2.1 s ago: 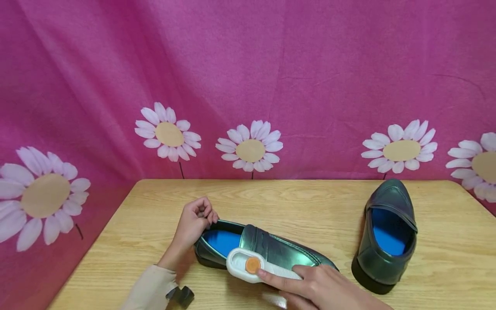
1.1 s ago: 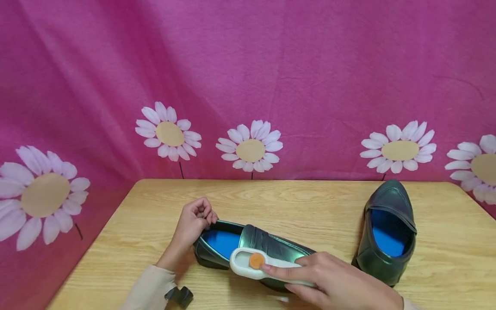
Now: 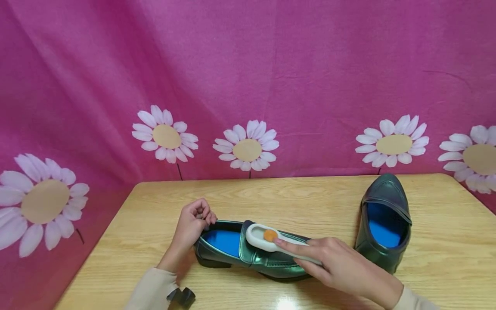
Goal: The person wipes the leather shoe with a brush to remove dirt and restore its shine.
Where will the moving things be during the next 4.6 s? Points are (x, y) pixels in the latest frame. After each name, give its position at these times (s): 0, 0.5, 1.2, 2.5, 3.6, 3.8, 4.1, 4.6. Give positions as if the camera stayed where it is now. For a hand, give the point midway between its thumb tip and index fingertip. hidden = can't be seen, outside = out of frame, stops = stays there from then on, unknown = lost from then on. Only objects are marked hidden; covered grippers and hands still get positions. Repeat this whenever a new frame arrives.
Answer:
white shoe brush with orange button: (279, 241) (280, 232) (292, 233) (302, 259) (309, 259) (318, 242) (323, 255) (334, 242)
right hand: (286, 251) (287, 239) (297, 243) (312, 265) (317, 267) (321, 259) (332, 262) (341, 256)

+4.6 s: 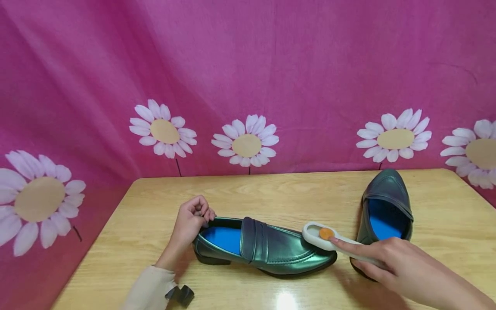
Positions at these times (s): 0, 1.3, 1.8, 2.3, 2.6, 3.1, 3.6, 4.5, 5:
white shoe brush with orange button: (335, 239) (309, 208) (297, 204) (284, 199) (286, 199) (288, 204) (289, 203) (265, 220) (258, 225)
dark green leather loafer: (263, 246) (242, 226) (239, 226) (238, 219) (238, 220) (242, 225) (241, 233) stops
left hand: (209, 214) (192, 232) (185, 243) (197, 245) (201, 245) (202, 255) (200, 273) (195, 270) (196, 270)
right hand: (341, 254) (311, 218) (299, 216) (285, 208) (289, 208) (293, 210) (290, 212) (271, 233) (264, 239)

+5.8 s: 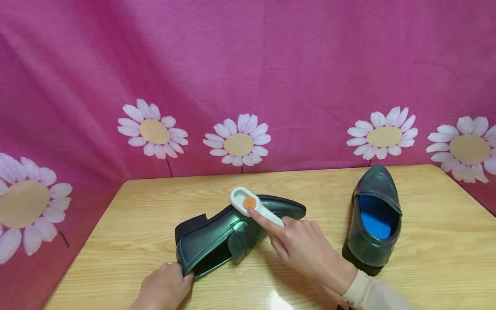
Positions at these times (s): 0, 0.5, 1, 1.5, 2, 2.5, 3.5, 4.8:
white shoe brush with orange button: (257, 208) (236, 211) (218, 233) (214, 245) (209, 254) (204, 269) (215, 226) (222, 219)
right hand: (261, 225) (242, 226) (228, 245) (225, 258) (222, 264) (217, 276) (222, 242) (229, 235)

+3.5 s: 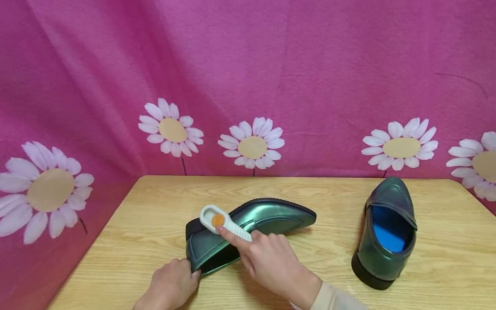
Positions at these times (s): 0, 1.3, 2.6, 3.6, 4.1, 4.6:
white shoe brush with orange button: (226, 225) (233, 219) (286, 247) (304, 274) (336, 264) (383, 271)
dark green leather loafer: (246, 229) (246, 231) (241, 198) (220, 195) stops
left hand: (199, 270) (198, 270) (199, 191) (183, 203) (219, 223) (282, 221)
right hand: (232, 241) (239, 235) (291, 256) (309, 278) (340, 269) (386, 271)

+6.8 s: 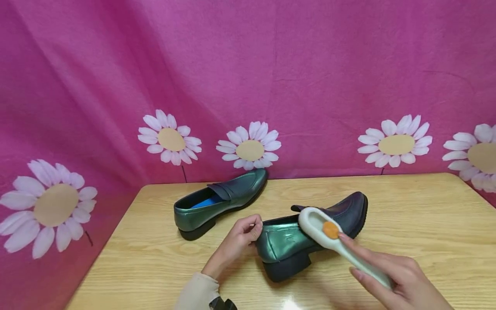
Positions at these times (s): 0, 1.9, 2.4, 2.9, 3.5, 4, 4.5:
white shoe brush with orange button: (339, 242) hidden (277, 267) (274, 272) (276, 270) (274, 277) (284, 286)
dark green leather loafer: (312, 237) (314, 251) stops

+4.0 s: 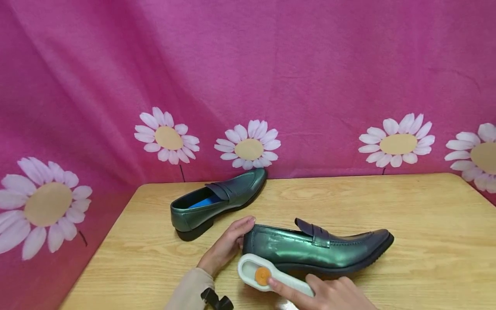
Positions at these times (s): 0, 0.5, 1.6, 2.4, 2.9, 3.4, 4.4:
white shoe brush with orange button: (273, 279) (283, 288) (281, 267) (285, 263) (283, 272) (290, 263) (306, 246)
right hand: (282, 293) (294, 290) (275, 287) (280, 282) (282, 280) unknown

